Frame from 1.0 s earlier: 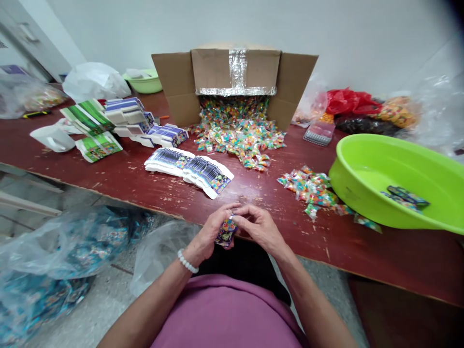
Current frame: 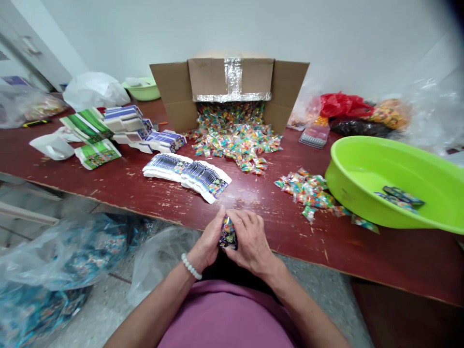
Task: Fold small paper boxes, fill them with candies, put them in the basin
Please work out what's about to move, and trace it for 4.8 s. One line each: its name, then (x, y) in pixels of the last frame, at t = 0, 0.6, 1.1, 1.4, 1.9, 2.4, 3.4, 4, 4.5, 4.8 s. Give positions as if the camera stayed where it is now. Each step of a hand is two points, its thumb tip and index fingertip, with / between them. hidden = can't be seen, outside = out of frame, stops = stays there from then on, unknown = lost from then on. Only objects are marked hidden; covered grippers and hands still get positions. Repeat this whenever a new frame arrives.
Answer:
small purple printed paper box: hidden hidden (218, 185) (217, 187) (237, 224) (225, 235) (225, 232) (229, 224) (226, 235) (226, 234)
left hand: (225, 206)/(237, 214) (219, 193)/(208, 185) (219, 190)/(206, 182) (217, 190)/(209, 186) (238, 232)/(238, 227) (237, 245)/(238, 245) (242, 236)/(236, 236) (232, 225)/(225, 204) (231, 222)/(226, 216) (224, 212)/(236, 223)
right hand: (228, 246)/(225, 213) (417, 194)/outside (353, 225)/(358, 218) (315, 217)/(314, 209) (246, 203)/(245, 196) (237, 219)/(235, 211) (230, 224)/(231, 220) (235, 216)/(235, 208) (233, 215)/(233, 212) (234, 214)/(231, 215)

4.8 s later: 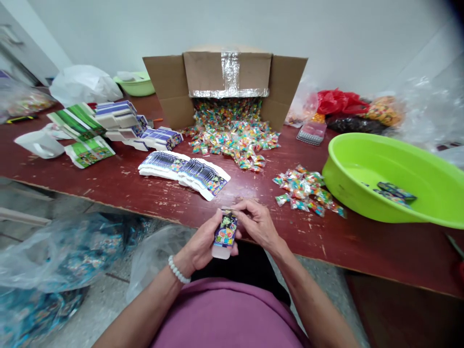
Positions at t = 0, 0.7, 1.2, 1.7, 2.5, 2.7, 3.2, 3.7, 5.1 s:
small purple printed paper box: (225, 232) (226, 231) (227, 224) (224, 216) (230, 226) (226, 227) (226, 233) (225, 233) hidden
colorful wrapped candy: (283, 199) (283, 199) (285, 197) (249, 203) hidden hidden hidden hidden hidden
left hand: (224, 210)/(235, 221) (225, 208)/(237, 224) (235, 218)/(233, 213) (222, 209)/(213, 203) (238, 230)/(241, 214) (229, 208)/(239, 214) (225, 204)/(240, 213) (226, 207)/(240, 209) (219, 201)/(210, 202)
right hand: (233, 212)/(231, 213) (231, 215)/(229, 218) (276, 196)/(279, 190) (251, 204)/(256, 199) (242, 214)/(238, 216) (244, 210)/(242, 202) (236, 217)/(229, 218) (232, 217)/(232, 220) (238, 191)/(245, 180)

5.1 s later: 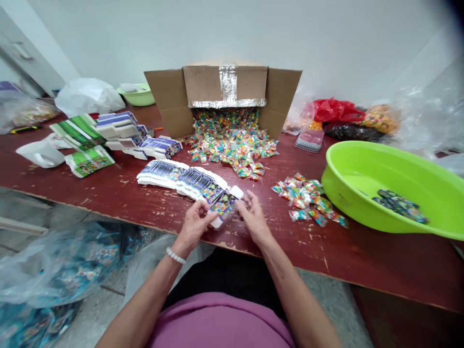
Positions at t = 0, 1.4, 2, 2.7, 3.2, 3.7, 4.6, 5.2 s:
small purple printed paper box: (224, 206) (227, 230) (220, 239) (221, 241) (223, 242) (223, 235) (237, 250) (235, 243)
colorful wrapped candy: (298, 215) (298, 215) (298, 215) (298, 215) (298, 215) (292, 217) (254, 223) hidden
left hand: (217, 212)/(209, 212) (230, 232)/(221, 209) (225, 227)/(222, 215) (221, 215)/(232, 233) (228, 219)/(235, 220) (228, 230)/(221, 216) (243, 251)/(249, 235) (238, 222)/(243, 228)
right hand: (236, 202)/(244, 190) (233, 217)/(235, 209) (232, 222)/(232, 222) (229, 224)/(227, 224) (233, 226)/(228, 225) (291, 216)/(294, 215) (247, 228)/(247, 219) (247, 226)/(244, 221)

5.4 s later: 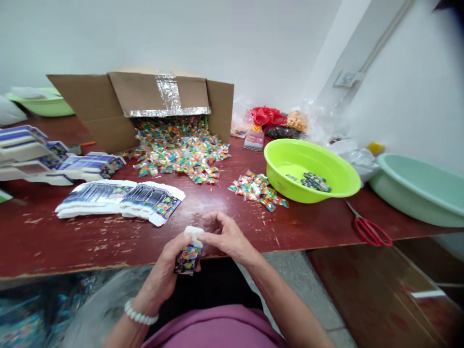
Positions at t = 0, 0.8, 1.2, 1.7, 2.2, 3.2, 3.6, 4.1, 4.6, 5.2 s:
small purple printed paper box: (188, 256) (187, 261) (183, 264) (197, 250) hidden hidden hidden hidden hidden hidden
small purple printed paper box: hidden hidden hidden hidden (164, 209) (178, 255) (185, 245) (183, 259) stops
left hand: (194, 235)/(201, 240) (185, 230)/(202, 233) (187, 234)/(194, 241) (182, 224)/(192, 221) (159, 218)/(150, 213) (193, 258)/(196, 262) (187, 246)/(183, 230) (183, 242)/(184, 239) (175, 235)/(195, 239) (179, 234)/(195, 231)
right hand: (197, 239)/(201, 224) (190, 244)/(191, 243) (185, 255)/(184, 248) (202, 260)/(195, 230) (255, 187)/(277, 164) (181, 246)/(187, 217) (189, 233)/(193, 223) (188, 235)/(191, 229) (187, 238)/(187, 241) (185, 245)/(182, 246)

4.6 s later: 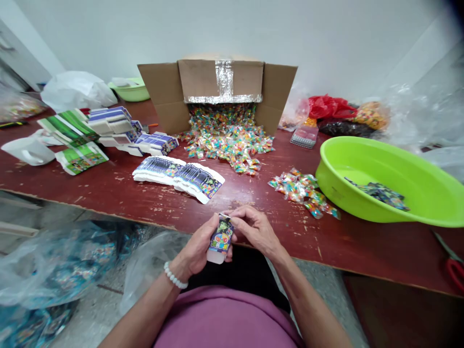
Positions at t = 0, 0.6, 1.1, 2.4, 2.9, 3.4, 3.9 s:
small purple printed paper box: (221, 237) (223, 238) (222, 221) (227, 240) (223, 237) stops
left hand: (221, 214)/(235, 222) (224, 214)/(235, 215) (229, 217)/(222, 206) (233, 225)/(240, 227) (226, 218)/(234, 227) (219, 208)/(232, 221) (225, 219)/(233, 212)
right hand: (232, 219)/(230, 222) (229, 225)/(226, 225) (314, 206)/(318, 206) (236, 221)/(231, 217) (234, 220)/(232, 213) (229, 225)/(223, 226) (227, 226)/(225, 225)

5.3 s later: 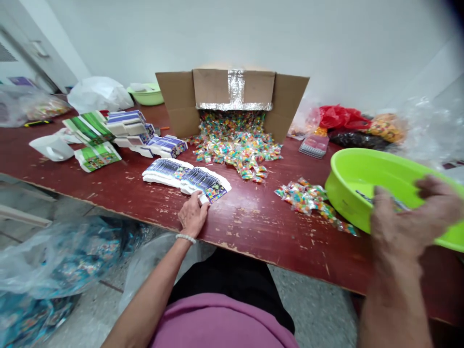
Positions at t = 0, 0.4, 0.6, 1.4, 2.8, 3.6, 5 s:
small purple printed paper box: (214, 192) (233, 217) (227, 238) (230, 229) (226, 245) (228, 222) (247, 248)
colorful wrapped candy: (349, 229) (349, 229) (349, 229) (349, 229) (349, 229) hidden (262, 228)
left hand: (207, 202)/(201, 193) (228, 233)/(224, 224) (229, 248)/(242, 249) (237, 236)/(234, 220) (224, 216)/(241, 238) (235, 216)/(231, 208) (247, 249)/(247, 240)

